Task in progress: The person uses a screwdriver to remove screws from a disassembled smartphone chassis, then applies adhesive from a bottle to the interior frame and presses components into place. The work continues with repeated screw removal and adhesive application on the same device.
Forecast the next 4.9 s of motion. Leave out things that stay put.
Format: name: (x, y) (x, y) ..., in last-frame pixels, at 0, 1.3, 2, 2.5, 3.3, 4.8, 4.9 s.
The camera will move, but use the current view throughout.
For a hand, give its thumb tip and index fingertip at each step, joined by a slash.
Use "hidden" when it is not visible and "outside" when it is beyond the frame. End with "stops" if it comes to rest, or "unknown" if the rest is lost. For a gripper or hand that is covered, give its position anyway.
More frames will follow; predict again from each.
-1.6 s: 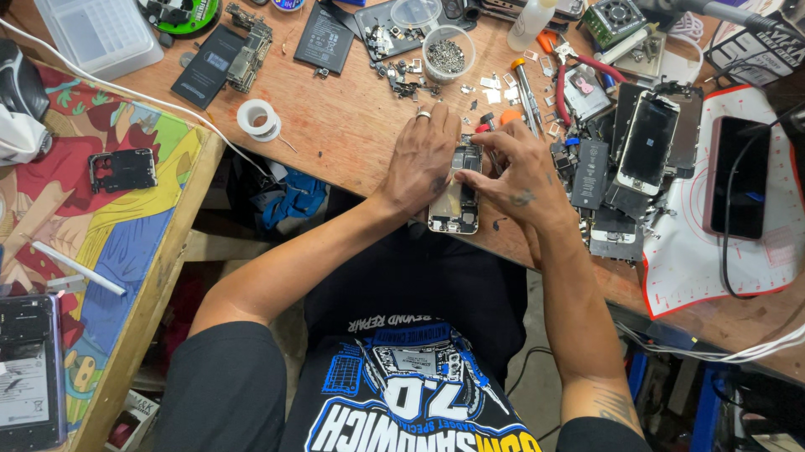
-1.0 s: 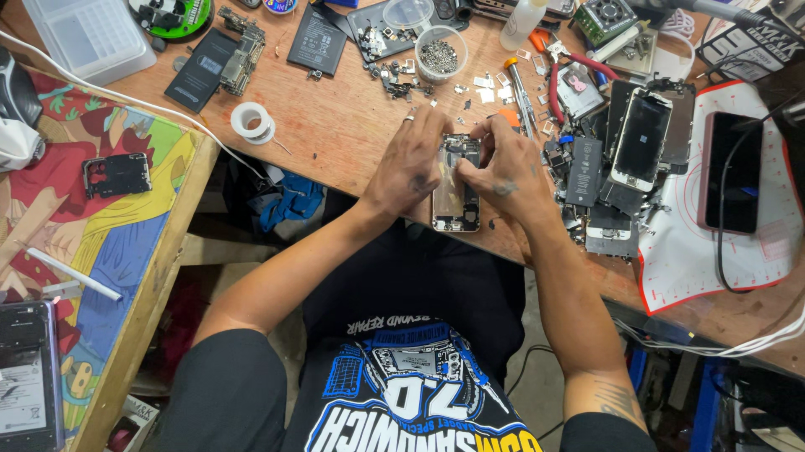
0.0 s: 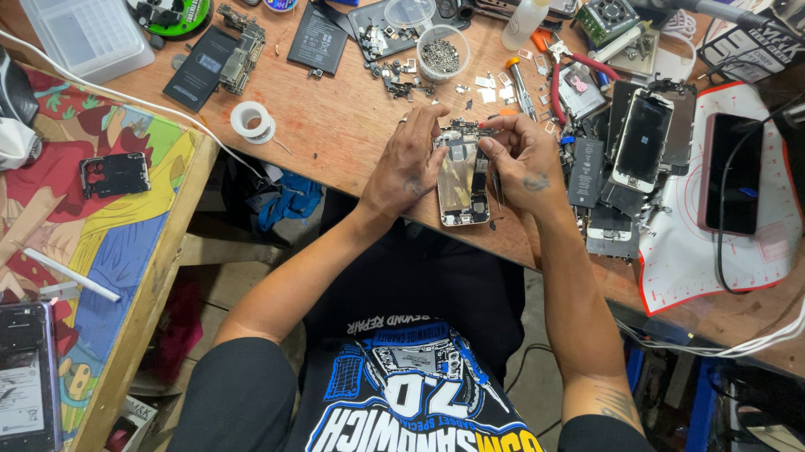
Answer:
narrow dark phone logic board: (478, 161) (470, 167) (476, 163) (486, 149) (489, 123) (397, 76) (354, 33)
left hand: (447, 150)/(449, 107) (448, 149)/(447, 108) (437, 146)/(442, 107) (456, 152)/(449, 112) (478, 152)/(478, 137) (409, 104)/(402, 95) (357, 68)/(349, 62)
right hand: (482, 143)/(486, 129) (471, 162)/(474, 153) (475, 175)/(486, 171) (480, 173)/(497, 164) (483, 150)/(494, 139) (454, 171)/(466, 150) (455, 170)/(464, 149)

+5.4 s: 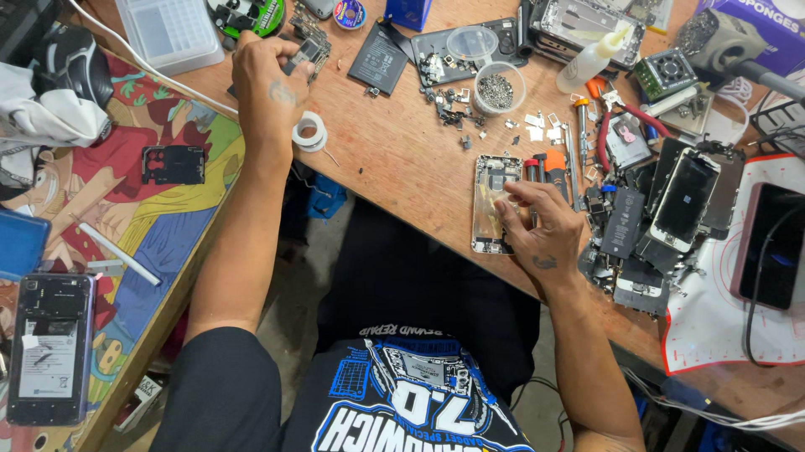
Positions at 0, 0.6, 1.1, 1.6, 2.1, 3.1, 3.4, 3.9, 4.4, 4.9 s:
open silver smartphone chassis: (497, 205) (497, 205) (497, 205) (489, 208) (493, 210) (479, 213) (480, 211) stops
narrow dark phone logic board: (303, 53) (305, 56) (302, 70) stops
left hand: (311, 67)/(296, 55) (313, 76)/(293, 70) (377, 93)/(375, 86) (481, 187)/(479, 155) (483, 193)/(484, 148) (492, 179)/(500, 169) (491, 179)/(494, 165) (498, 176)/(498, 171) (497, 163)/(491, 165) (495, 161)/(492, 162)
right hand: (498, 201)/(510, 184) (501, 200)/(512, 183) (524, 192)/(522, 180) (534, 195)/(537, 186) (530, 186)/(535, 168) (571, 159)/(571, 150) (568, 157)/(569, 148) (579, 156)/(580, 146) (570, 156)/(568, 149) (540, 164)/(539, 157)

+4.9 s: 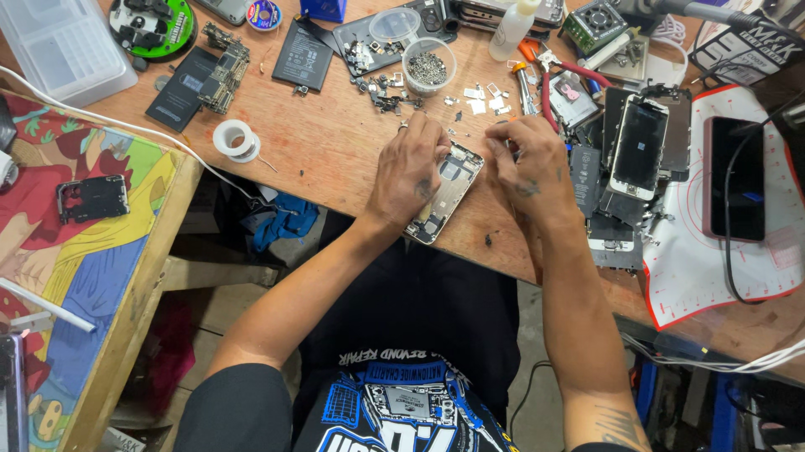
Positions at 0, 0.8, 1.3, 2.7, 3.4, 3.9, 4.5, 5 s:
open silver smartphone chassis: (445, 193) (452, 189) (440, 174) (394, 153) (390, 161) (388, 158) (391, 160) (395, 162)
left hand: (444, 143)/(441, 145) (462, 233)/(427, 166) (436, 215)/(421, 158) (376, 165)/(364, 142) (367, 167)/(353, 150) (367, 167)/(353, 154) stops
right hand: (491, 140)/(489, 132) (536, 48)/(550, 35) (481, 118)/(477, 103) (497, 157)/(489, 152) (476, 165)/(473, 157) (442, 168)/(444, 167) (443, 76)/(458, 81) (447, 55)/(431, 52)

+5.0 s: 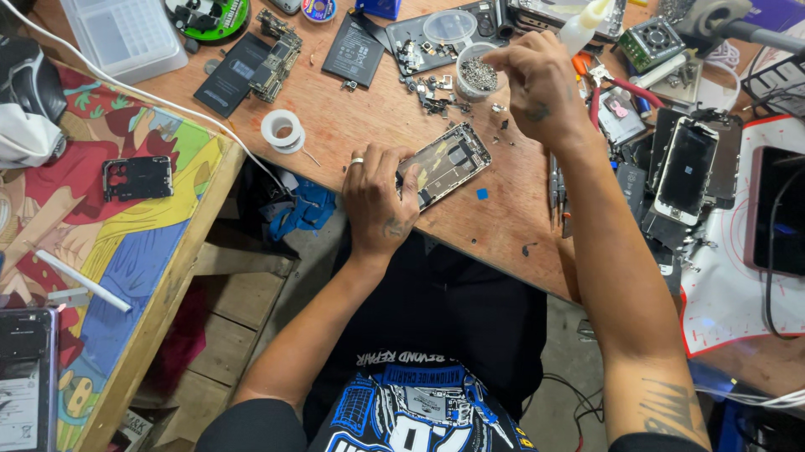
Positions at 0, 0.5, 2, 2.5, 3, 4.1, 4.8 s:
open silver smartphone chassis: (443, 166) (451, 169) (462, 190) stops
small red-capped screwdriver: (552, 188) (561, 176) (546, 182) (546, 183) (545, 184) (531, 179) (530, 172)
left hand: (419, 167)/(409, 155) (454, 212)/(420, 156) (458, 212)/(434, 191) stops
right hand: (506, 63)/(489, 59) (539, 171)/(575, 170) (516, 181)/(545, 178) (514, 180)/(544, 179) (518, 180)/(543, 180) (520, 181)/(535, 177) (512, 172)/(531, 163)

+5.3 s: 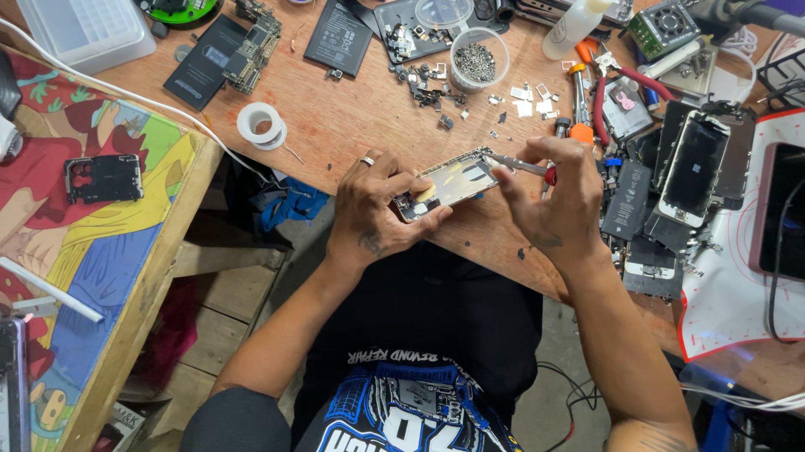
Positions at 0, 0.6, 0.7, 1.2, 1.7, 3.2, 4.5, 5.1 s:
small red-capped screwdriver: (525, 167) (535, 168) (534, 168) (532, 168) (531, 172) (546, 160) (515, 186) (516, 170)
right hand: (497, 170)/(536, 147) (516, 166)/(548, 153) (513, 166)/(544, 152) (514, 166)/(542, 153) (502, 166)/(532, 156) (521, 156)/(554, 144) (486, 173)/(512, 174) (489, 166)/(513, 155)

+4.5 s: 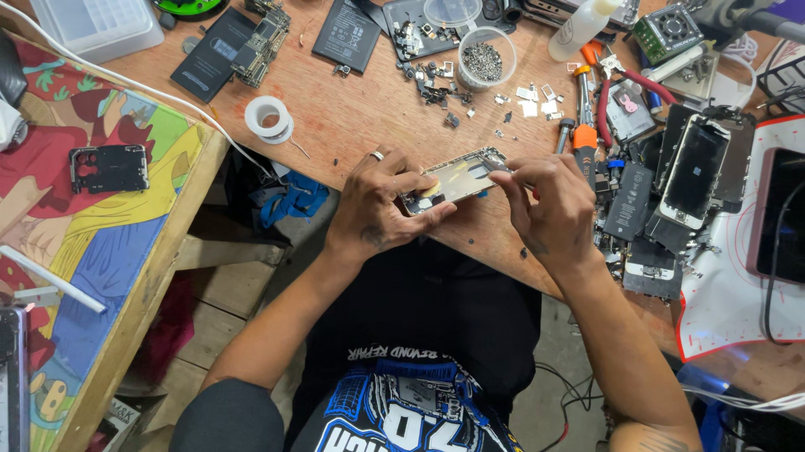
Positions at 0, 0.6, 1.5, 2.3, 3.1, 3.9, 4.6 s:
small red-capped screwdriver: (522, 185) (523, 168) (519, 165) (537, 162) (539, 166) stops
left hand: (454, 211)/(431, 182) (451, 209)/(429, 183) (458, 206)/(452, 180) stops
right hand: (493, 171)/(519, 173) (496, 164)/(521, 153) (504, 171)/(522, 151) (513, 159)/(548, 140) (512, 160)/(547, 143) (511, 163)/(543, 147) (509, 163)/(538, 148)

